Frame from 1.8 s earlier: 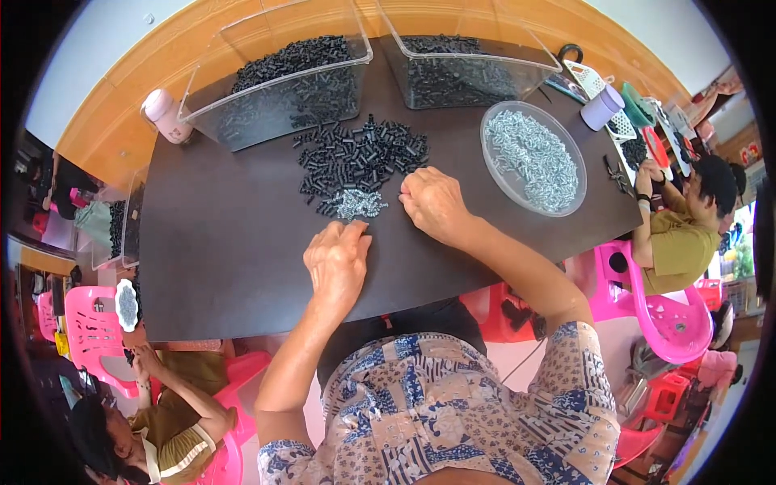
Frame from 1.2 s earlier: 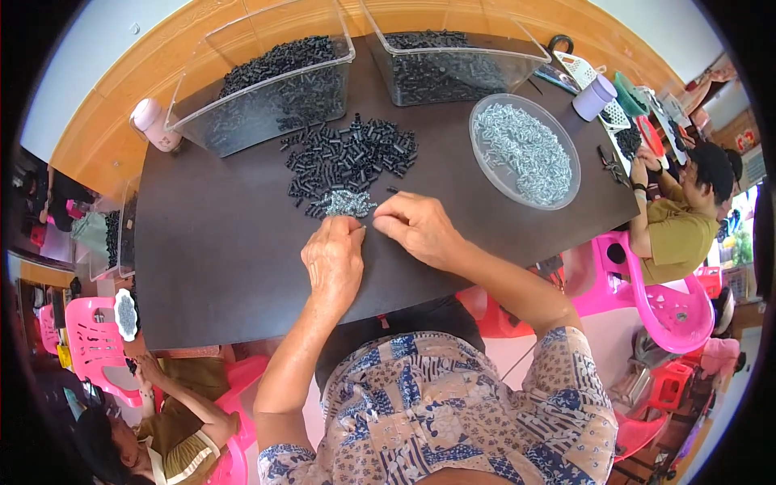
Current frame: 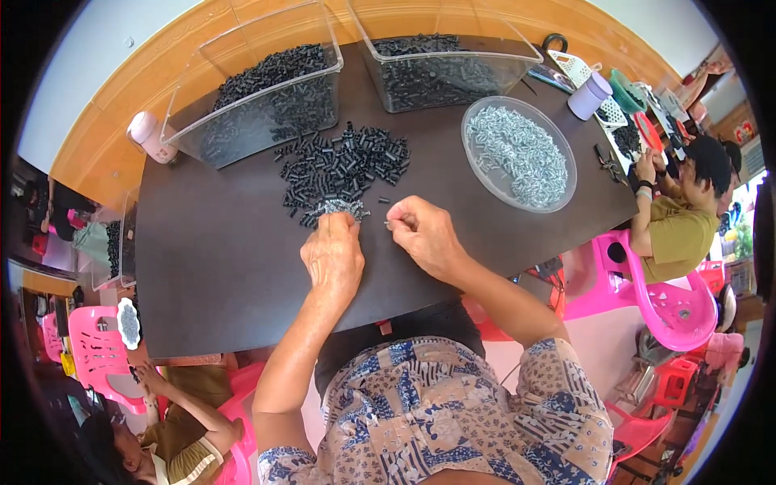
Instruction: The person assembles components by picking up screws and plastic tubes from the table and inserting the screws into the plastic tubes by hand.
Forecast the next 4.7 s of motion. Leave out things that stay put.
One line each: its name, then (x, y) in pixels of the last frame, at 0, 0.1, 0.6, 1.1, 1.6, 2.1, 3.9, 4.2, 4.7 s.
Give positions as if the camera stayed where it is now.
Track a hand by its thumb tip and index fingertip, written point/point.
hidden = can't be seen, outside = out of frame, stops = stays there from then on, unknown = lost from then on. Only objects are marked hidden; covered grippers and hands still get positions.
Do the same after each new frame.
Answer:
black plastic tube: (384, 200) (384, 200) (384, 200) (384, 200) (384, 200) (384, 200) hidden (378, 245) (373, 268)
black plastic tube: hidden hidden hidden hidden hidden (354, 250) (372, 267) (375, 267) (380, 277)
left hand: (351, 226)/(346, 222) (351, 228)/(349, 223) (359, 199)/(350, 199) (362, 189)/(348, 191) (336, 216)/(339, 203) (353, 251)/(357, 238) (373, 272)/(374, 260) (375, 273)/(377, 262) (377, 277)/(377, 268)
right hand: (394, 223)/(395, 216) (405, 222)/(406, 215) (406, 224)/(407, 217) (393, 266)/(383, 263) (395, 248)/(384, 241) (386, 250)/(383, 239) (387, 213)/(383, 206) (383, 238)/(377, 232) (383, 263)/(375, 256)

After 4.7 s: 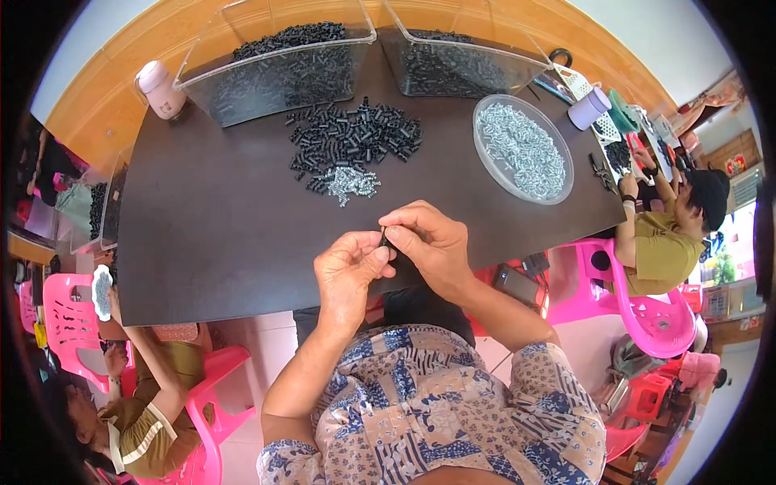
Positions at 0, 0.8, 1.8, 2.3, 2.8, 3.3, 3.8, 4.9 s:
black plastic tube: (384, 234) (384, 245) (382, 252) stops
black plastic tube: (387, 247) (380, 249) (378, 255) (378, 257) (378, 258) (378, 260) (376, 264) (382, 261)
left hand: (384, 246)/(385, 238) (382, 253)/(381, 242) (379, 260)/(377, 251) (382, 260)/(376, 254) (378, 266)/(376, 254) (379, 266)/(377, 250) (376, 272)/(379, 253) (375, 261)/(379, 258)
right hand: (393, 230)/(386, 223) (391, 236)/(390, 233) (388, 246)/(388, 240) (385, 251)/(386, 246) (389, 255)/(387, 248) (393, 253)/(389, 244) (385, 253)/(389, 246) (392, 269)/(392, 251)

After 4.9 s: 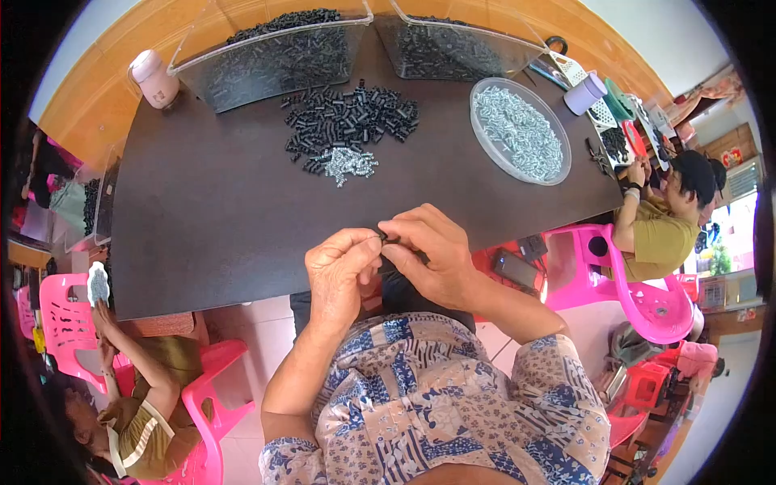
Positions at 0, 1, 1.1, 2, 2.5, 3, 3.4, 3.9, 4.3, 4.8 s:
black plastic tube: (382, 234) (378, 242) (379, 242) (383, 230) (488, 15) hidden hidden hidden hidden hidden
black plastic tube: (382, 240) (375, 249) (377, 249) (382, 235) (487, 18) hidden hidden hidden hidden hidden
left hand: (375, 241)/(378, 238) (362, 240)/(379, 242) (362, 242)/(379, 245) (371, 237)/(383, 237) (331, 208)/(328, 193) (333, 193)/(331, 188) (336, 194)/(334, 193) (348, 190)/(346, 186) (341, 177)/(340, 189) (347, 173)/(343, 184)
right hand: (392, 249)/(392, 229) (384, 255)/(383, 226) (384, 257)/(383, 227) (391, 234)/(387, 212) (480, 18)/(485, 10) (440, 65)/(443, 59) (367, 182)/(363, 169) (363, 185)/(360, 185) (360, 180)/(360, 171) (360, 182)/(360, 180)

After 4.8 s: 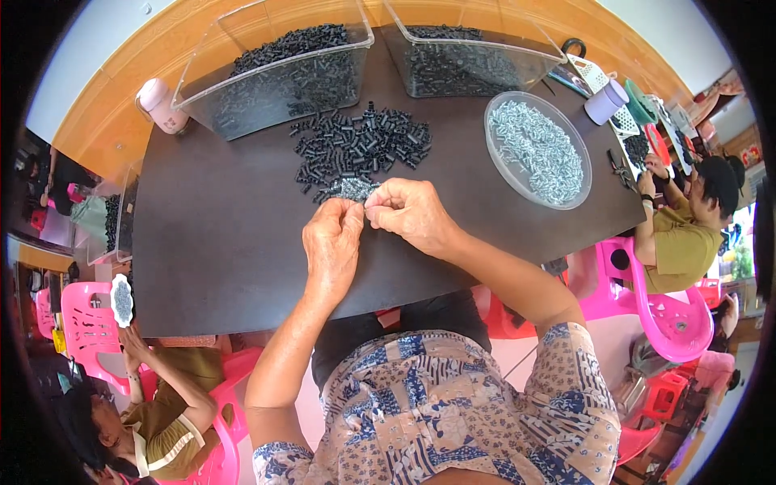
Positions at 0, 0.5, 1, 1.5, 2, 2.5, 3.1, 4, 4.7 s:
small silver screw: (364, 206) (370, 207) (375, 206) (377, 203) (370, 205) (363, 208) (390, 201) (427, 192) (432, 187)
left hand: (357, 205)/(354, 214) (365, 213)/(361, 212) (355, 200)/(351, 205) (369, 206)/(369, 204) (363, 206)/(363, 202) (348, 206)/(350, 208) (354, 216)/(354, 222) (390, 186)/(393, 176) (404, 172)/(410, 158)
right hand: (370, 213)/(371, 210) (373, 214)/(371, 202) (382, 209)/(376, 188) (382, 205)/(380, 184) (376, 206)/(375, 209) (376, 214)/(375, 207) (375, 219)/(375, 210) (433, 194)/(435, 195) (440, 188)/(439, 189)

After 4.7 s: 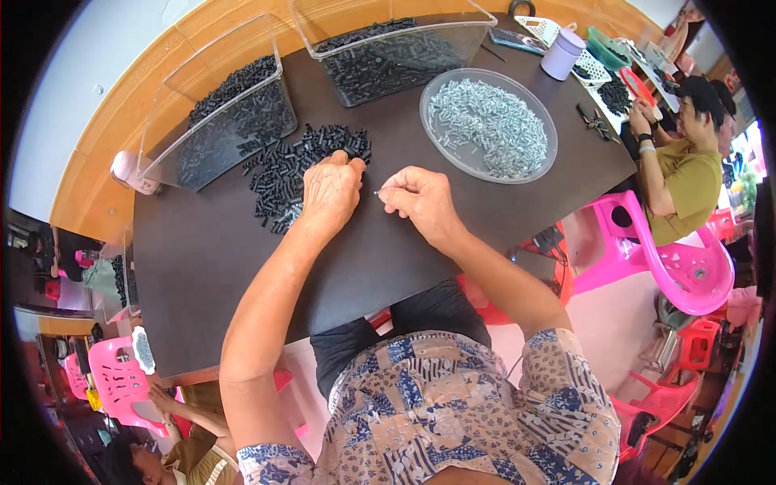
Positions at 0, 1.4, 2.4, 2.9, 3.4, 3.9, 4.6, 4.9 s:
small silver screw: (377, 193) (353, 232) (391, 219) (380, 223) (355, 240) hidden hidden hidden
black plastic tube: hidden (337, 243) hidden hidden hidden hidden hidden (310, 239)
black plastic tube: hidden (348, 181) (355, 210) (358, 223) (346, 243) (340, 248) hidden hidden
left hand: (355, 183)/(357, 168) (331, 242)/(337, 230) (350, 183)/(352, 171) (354, 218)/(354, 211) (335, 241)/(342, 235) (332, 244)/(342, 244) (309, 233)/(320, 231) (299, 240)/(311, 238)
right hand: (384, 193)/(385, 193) (363, 234)/(363, 230) (400, 220)/(400, 219) (390, 224)/(390, 224) (363, 241)/(364, 235) (354, 256)/(346, 242) (341, 267)/(330, 252) (337, 264)/(324, 259)

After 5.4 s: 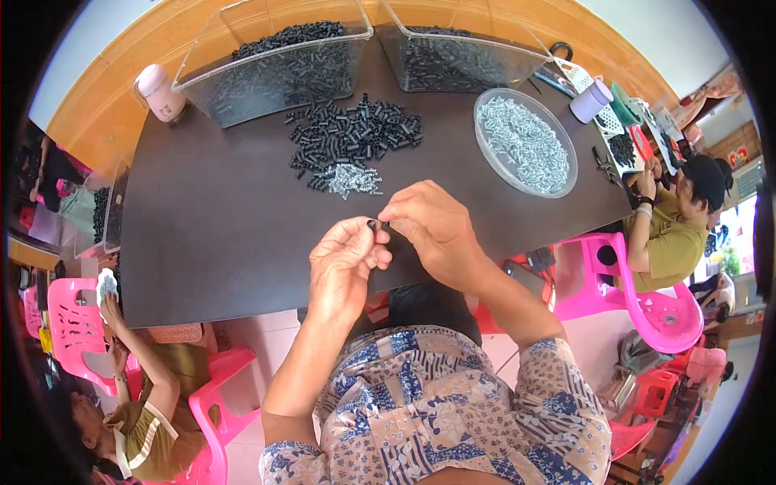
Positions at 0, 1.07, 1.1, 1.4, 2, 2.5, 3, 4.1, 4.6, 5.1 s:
black plastic tube: (372, 226) (385, 235) (385, 235) (382, 235) (380, 240) (379, 240) (378, 240) (378, 247) (373, 252) hidden
black plastic tube: hidden (388, 227) (388, 227) (390, 228) (383, 232) (382, 235) (381, 235) (381, 244) hidden hidden
left hand: (365, 227)/(373, 223) (375, 234)/(381, 232) (376, 234)/(382, 232) (376, 237)/(384, 228) (378, 245)/(380, 231) (379, 247)/(383, 236) (379, 246)/(380, 235) (380, 254)/(379, 242) stops
right hand: (398, 222)/(395, 215) (393, 235)/(392, 220) (394, 234)/(394, 220) (400, 227)/(400, 218) (393, 232)/(398, 227) (390, 231)/(392, 222) (388, 231)/(388, 225) (388, 239)/(387, 233) (383, 245)/(385, 237) (384, 242)/(385, 241)

